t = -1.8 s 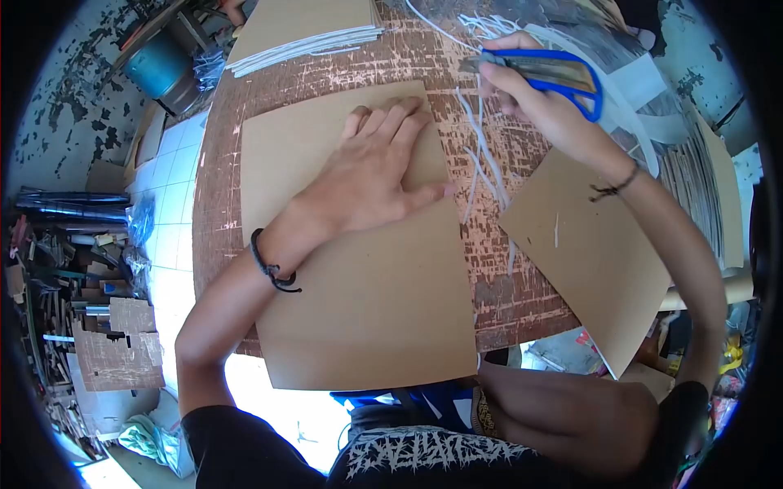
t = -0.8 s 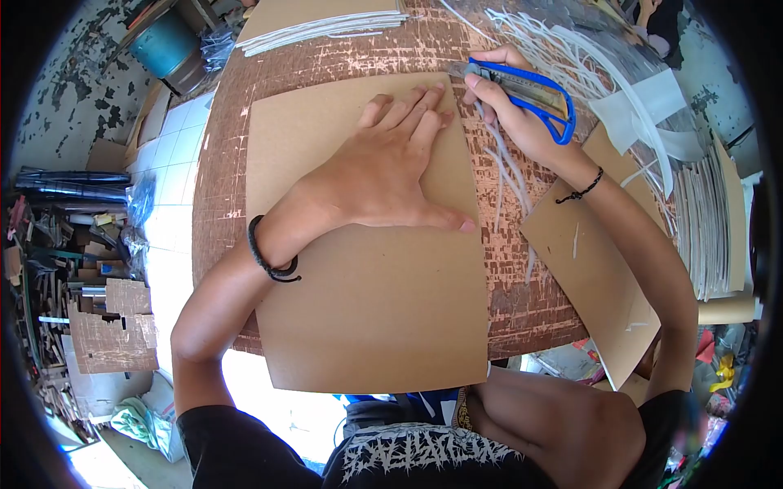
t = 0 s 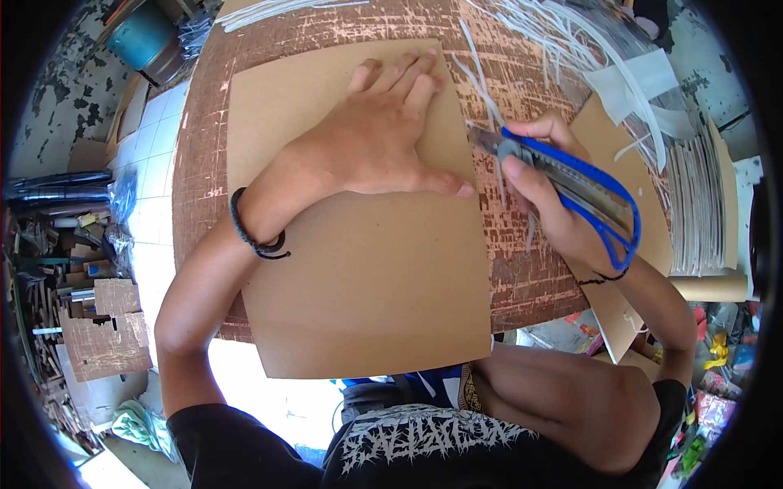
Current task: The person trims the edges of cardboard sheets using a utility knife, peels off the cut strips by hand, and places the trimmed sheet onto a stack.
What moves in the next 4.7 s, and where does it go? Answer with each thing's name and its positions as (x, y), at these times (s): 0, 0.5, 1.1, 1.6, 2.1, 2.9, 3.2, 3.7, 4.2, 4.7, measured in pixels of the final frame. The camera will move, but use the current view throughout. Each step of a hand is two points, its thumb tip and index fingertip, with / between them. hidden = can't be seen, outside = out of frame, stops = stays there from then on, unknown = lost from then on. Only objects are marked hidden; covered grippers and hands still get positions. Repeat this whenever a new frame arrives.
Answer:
brown cardboard sheet: (360, 203) (360, 203) (349, 205) (355, 163) stops
blue utility knife: (565, 183) (573, 317) (614, 266) (589, 264) (572, 307) (571, 302) (572, 323) (617, 254) outside (497, 7)
left hand: (453, 188)/(425, 66) (445, 182)/(432, 66) (411, 373)/(473, 280) (437, 311)/(467, 248) (433, 297)/(465, 244) (437, 292)/(466, 244) (435, 289)/(463, 242) (448, 262)/(467, 208) (419, 47)/(412, 10) (420, 43)/(413, 11)
right hand: (512, 165)/(511, 142) (521, 318)/(533, 270) (576, 251)/(584, 218) (542, 256)/(550, 217) (526, 313)/(537, 261) (521, 292)/(538, 248) (530, 324)/(545, 279) (562, 243)/(568, 197) outside outside

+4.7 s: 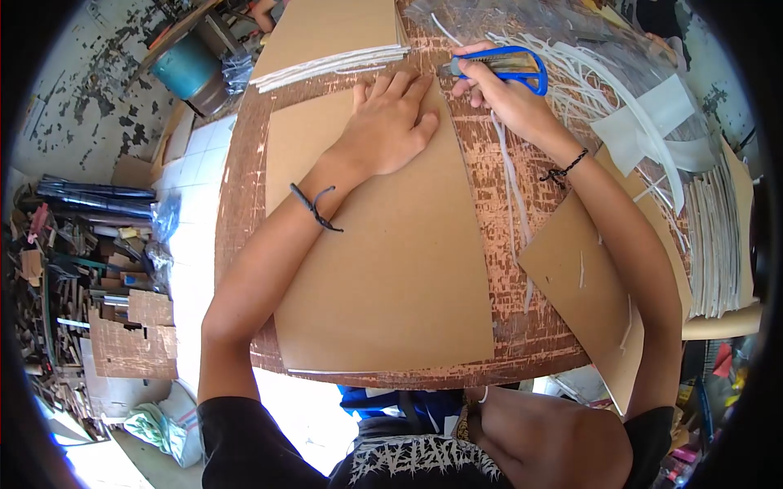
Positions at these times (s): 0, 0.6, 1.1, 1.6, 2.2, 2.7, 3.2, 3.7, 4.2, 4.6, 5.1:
blue utility knife: (499, 67) (541, 204) (565, 342) (559, 201) (556, 196) stops
left hand: (429, 111)/(424, 76) (428, 110)/(424, 75) (428, 108)/(424, 75) (439, 126)/(449, 110) (466, 197)/(464, 181) (472, 183)/(475, 175) (469, 179)/(478, 174) (473, 201)/(466, 191) (478, 201)/(469, 193) (475, 208)/(468, 202) (485, 243)/(479, 230)
right hand: (461, 61)/(452, 60) (502, 182)/(491, 168) (523, 325)/(524, 290) (524, 177)/(521, 140) (529, 188)/(521, 138) (528, 188)/(522, 136) unknown

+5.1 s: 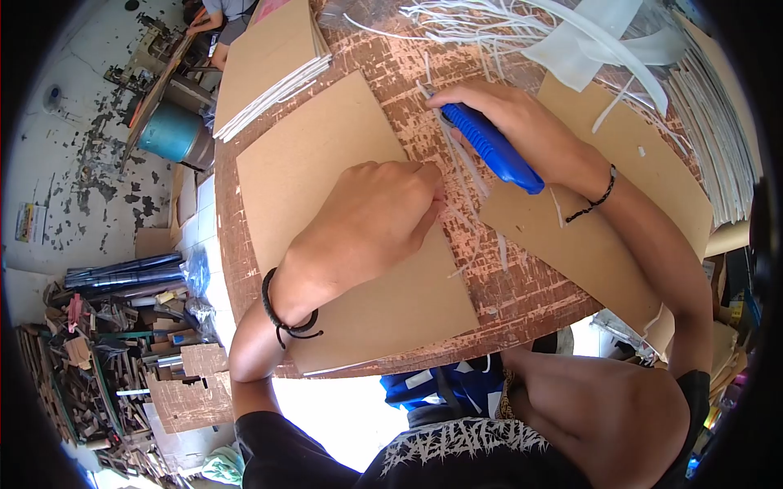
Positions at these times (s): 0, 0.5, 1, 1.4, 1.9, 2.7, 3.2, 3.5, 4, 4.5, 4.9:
blue utility knife: (486, 139) (486, 127) (481, 113) stops
left hand: (436, 211)/(427, 200) (424, 240)/(414, 194) (413, 114)/(394, 126) (383, 93)/(393, 109) (400, 99)/(408, 120) (427, 122)/(419, 130) (418, 119)/(412, 126) (409, 111)/(403, 118) (407, 106)/(394, 111) stops
right hand: (478, 151)/(437, 100) (483, 127)/(450, 81) (453, 135)/(438, 124) (418, 185)/(430, 187) (429, 176)/(435, 179) (432, 187)/(435, 181) (448, 130)/(449, 145) (429, 191)/(438, 194) (431, 180)/(440, 184) (437, 183)/(449, 178) (439, 185)/(445, 177)

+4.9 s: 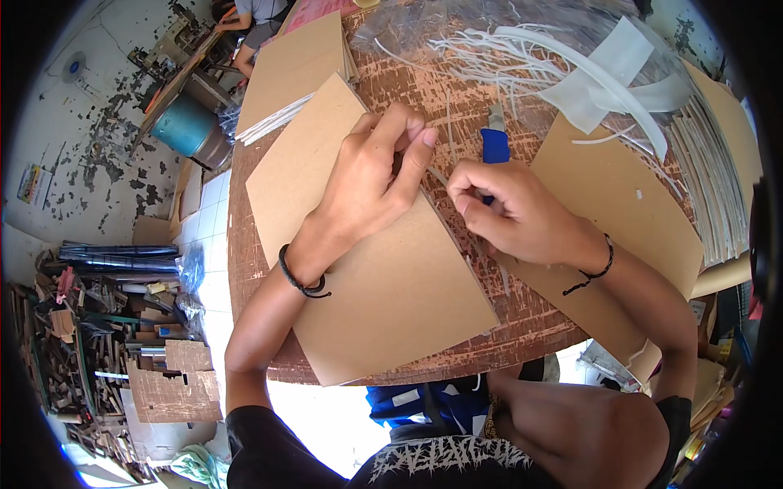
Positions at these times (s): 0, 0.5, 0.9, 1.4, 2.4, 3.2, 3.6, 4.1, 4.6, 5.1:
brown cardboard sheet: (360, 230) (361, 231) (365, 232) (360, 230) (366, 234) (350, 232) (349, 231) (344, 231) (347, 235) (353, 241)
left hand: (430, 141)/(415, 142) (430, 141)/(416, 144) (438, 147)/(424, 141) (428, 136)/(412, 140) (437, 143)/(421, 140) (411, 125)/(398, 137) (405, 121)/(392, 130) (403, 124)/(385, 138) (416, 149)/(404, 154) (456, 214)/(456, 189)
right hand: (451, 212)/(457, 206) (449, 222)/(452, 212) (442, 221)/(448, 212) (452, 217)/(461, 205) (447, 223)/(450, 216) (456, 238)/(443, 228) (469, 237)/(477, 239) (453, 236)/(429, 208) (457, 236)/(460, 232) (390, 312)/(363, 243)

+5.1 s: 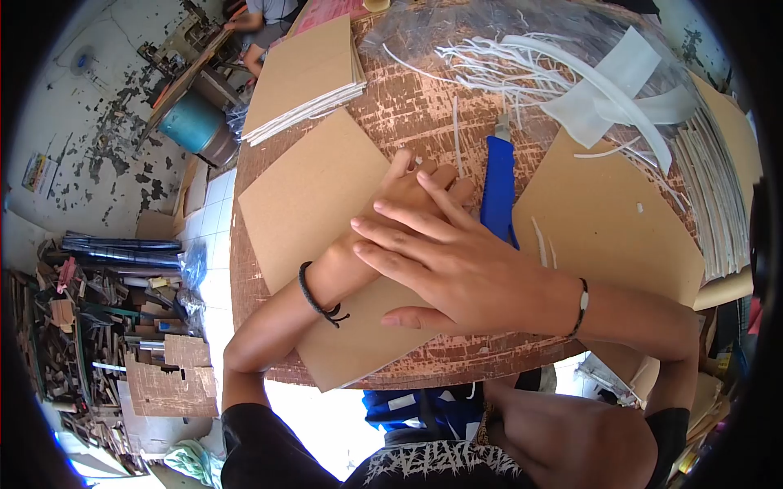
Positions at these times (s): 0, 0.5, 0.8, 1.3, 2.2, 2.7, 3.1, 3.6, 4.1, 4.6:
brown cardboard sheet: (355, 244) (352, 244) (349, 243) (338, 213) (347, 283) (354, 290) stops
blue utility knife: (498, 175) (498, 175) (505, 184) (506, 186) (498, 185) (488, 185) (491, 184) (490, 187) (488, 172) (486, 192)
left hand: (457, 222)/(458, 198) (417, 178)/(416, 171) (425, 176)/(410, 173) (317, 103)/(298, 132) (395, 168)/(381, 176) (391, 168)/(381, 174) (391, 169)/(379, 175) (390, 168)/(374, 178) (397, 187)/(360, 185) (393, 176)/(367, 183)
right hand: (388, 317)/(363, 249) (452, 176)/(451, 176) (494, 151)/(484, 162) (494, 150)/(485, 162) (494, 150)/(487, 166) (493, 147)/(487, 163) (495, 150)/(488, 165) (507, 162)/(488, 165) (482, 155)/(473, 141) (469, 169)/(465, 150)

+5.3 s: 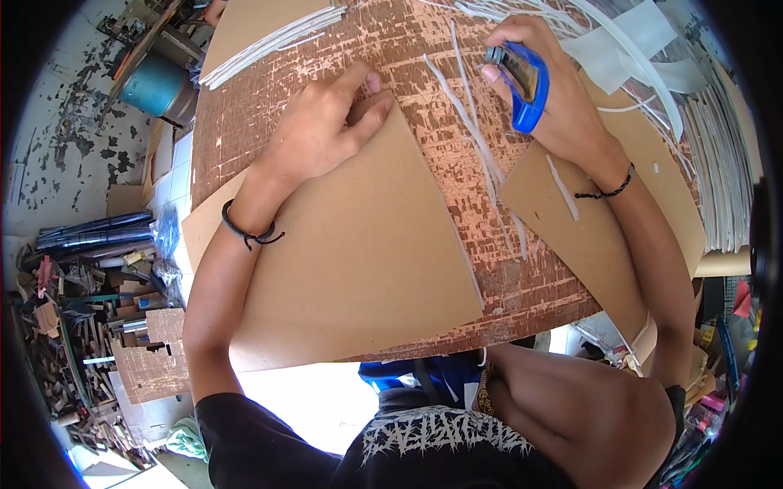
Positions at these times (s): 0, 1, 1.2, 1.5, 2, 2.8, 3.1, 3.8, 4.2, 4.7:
blue utility knife: (521, 83) (513, 90) (514, 92) (509, 96) (506, 99) (503, 98) (516, 89) (510, 95) (516, 90) (547, 87)
right hand: (486, 71)/(492, 40) (500, 77)/(491, 45) (506, 82)/(489, 45) (503, 83)/(487, 46) (504, 87)/(487, 49) (501, 90)/(487, 51) (486, 77)/(491, 40) (485, 80)/(490, 44) (487, 76)/(492, 41) (500, 70)/(507, 41)

